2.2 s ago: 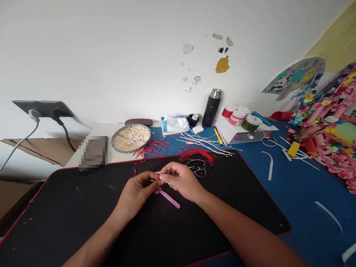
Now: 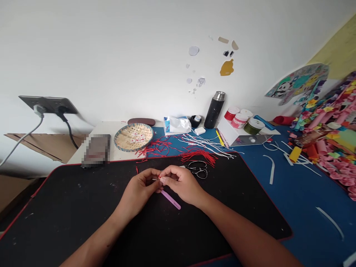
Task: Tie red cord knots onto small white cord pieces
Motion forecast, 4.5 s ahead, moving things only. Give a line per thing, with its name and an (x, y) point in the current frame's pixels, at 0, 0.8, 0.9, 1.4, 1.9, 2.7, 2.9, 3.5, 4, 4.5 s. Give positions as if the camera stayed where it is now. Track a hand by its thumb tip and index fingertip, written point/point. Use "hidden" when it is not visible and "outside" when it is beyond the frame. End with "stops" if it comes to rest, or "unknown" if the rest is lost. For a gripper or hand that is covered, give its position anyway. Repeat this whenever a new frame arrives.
left hand: (166, 180)/(165, 177) (166, 179)/(166, 178) (166, 179)/(166, 178) (166, 177)/(164, 180) (163, 176)/(161, 178) stops
right hand: (160, 179)/(160, 179) (161, 176)/(163, 176) (161, 175)/(163, 176) (162, 175)/(162, 174) (162, 177)/(167, 173) (163, 176)/(160, 177) (162, 177)/(161, 179) (159, 180)/(160, 180) (161, 177)/(160, 175) (161, 178)/(160, 180)

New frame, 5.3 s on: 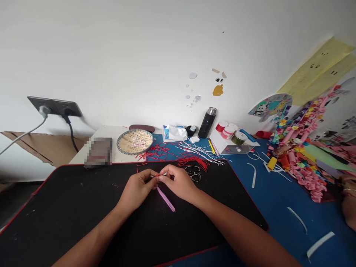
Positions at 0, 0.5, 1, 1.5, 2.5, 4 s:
white cord piece with red cord knot: (160, 176) (161, 177) (159, 176) (153, 183) (158, 173) (161, 175)
left hand: (161, 177)/(160, 181) (161, 177)/(161, 180) (159, 172)/(160, 179) (155, 167)/(153, 174) (158, 168)/(159, 169) (163, 174)/(159, 179)
right hand: (160, 177)/(160, 176) (161, 174)/(161, 176) (161, 176)/(160, 177) (155, 193)/(157, 194) (160, 171)/(163, 178) (163, 174)/(163, 179)

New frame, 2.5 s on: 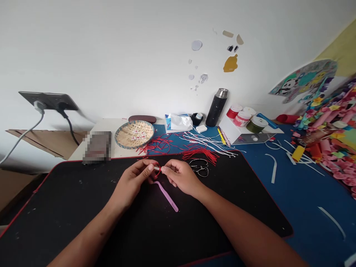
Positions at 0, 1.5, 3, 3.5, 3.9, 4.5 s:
white cord piece with red cord knot: (159, 170) (162, 171) (162, 176) (163, 173) (161, 172) (159, 175)
left hand: (157, 165)/(159, 165) (164, 172)/(161, 176) (165, 175)/(162, 178) (164, 172)/(161, 174) (164, 170)/(160, 172) (160, 168)/(156, 171)
right hand: (161, 168)/(165, 174) (165, 171)/(165, 176) (163, 176)/(166, 182) (158, 179)/(161, 180) (159, 179)/(158, 187) (157, 184)/(160, 192)

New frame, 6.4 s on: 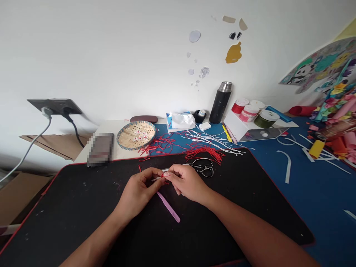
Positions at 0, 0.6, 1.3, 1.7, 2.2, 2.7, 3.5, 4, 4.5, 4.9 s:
left hand: (166, 178)/(166, 177) (166, 177)/(165, 179) (162, 171)/(159, 175) (161, 170)/(158, 174) (159, 169)/(153, 174) (156, 167)/(151, 173) (158, 172)/(155, 176) (164, 173)/(162, 179) (164, 172)/(161, 184) (165, 175)/(162, 184)
right hand: (165, 174)/(168, 182) (165, 174)/(168, 182) (161, 176)/(164, 182) (160, 180)/(163, 186) (159, 182)/(162, 192) (159, 183)/(165, 193) (162, 173)/(164, 183) (165, 171)/(167, 179) stops

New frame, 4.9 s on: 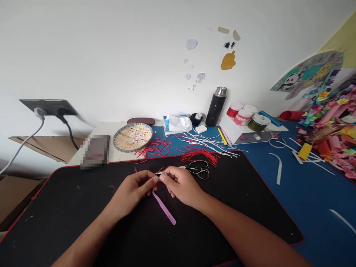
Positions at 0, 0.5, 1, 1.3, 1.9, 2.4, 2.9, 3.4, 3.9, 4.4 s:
left hand: (162, 177)/(159, 187) (162, 178)/(157, 189) (161, 177)/(155, 189) (164, 181)/(160, 183) (160, 176)/(158, 176) (158, 175)/(156, 176) (161, 180)/(159, 177) (162, 178)/(159, 184) stops

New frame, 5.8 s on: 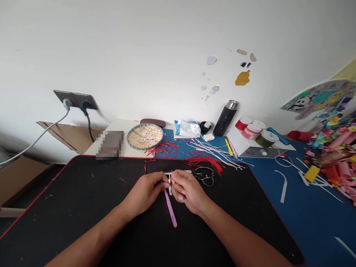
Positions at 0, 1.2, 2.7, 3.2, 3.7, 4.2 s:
white cord piece with red cord knot: (170, 181) (172, 181) (167, 172) (164, 173) stops
left hand: (169, 182)/(168, 189) (173, 183)/(172, 189) (169, 172)/(168, 174) (166, 170)/(165, 172) (166, 170)/(165, 174) (166, 171)/(165, 175)
right hand: (172, 172)/(175, 183) (182, 163)/(178, 172) (172, 173)/(170, 178) (169, 176)/(167, 179) (169, 176)/(169, 182) (168, 178)/(168, 182)

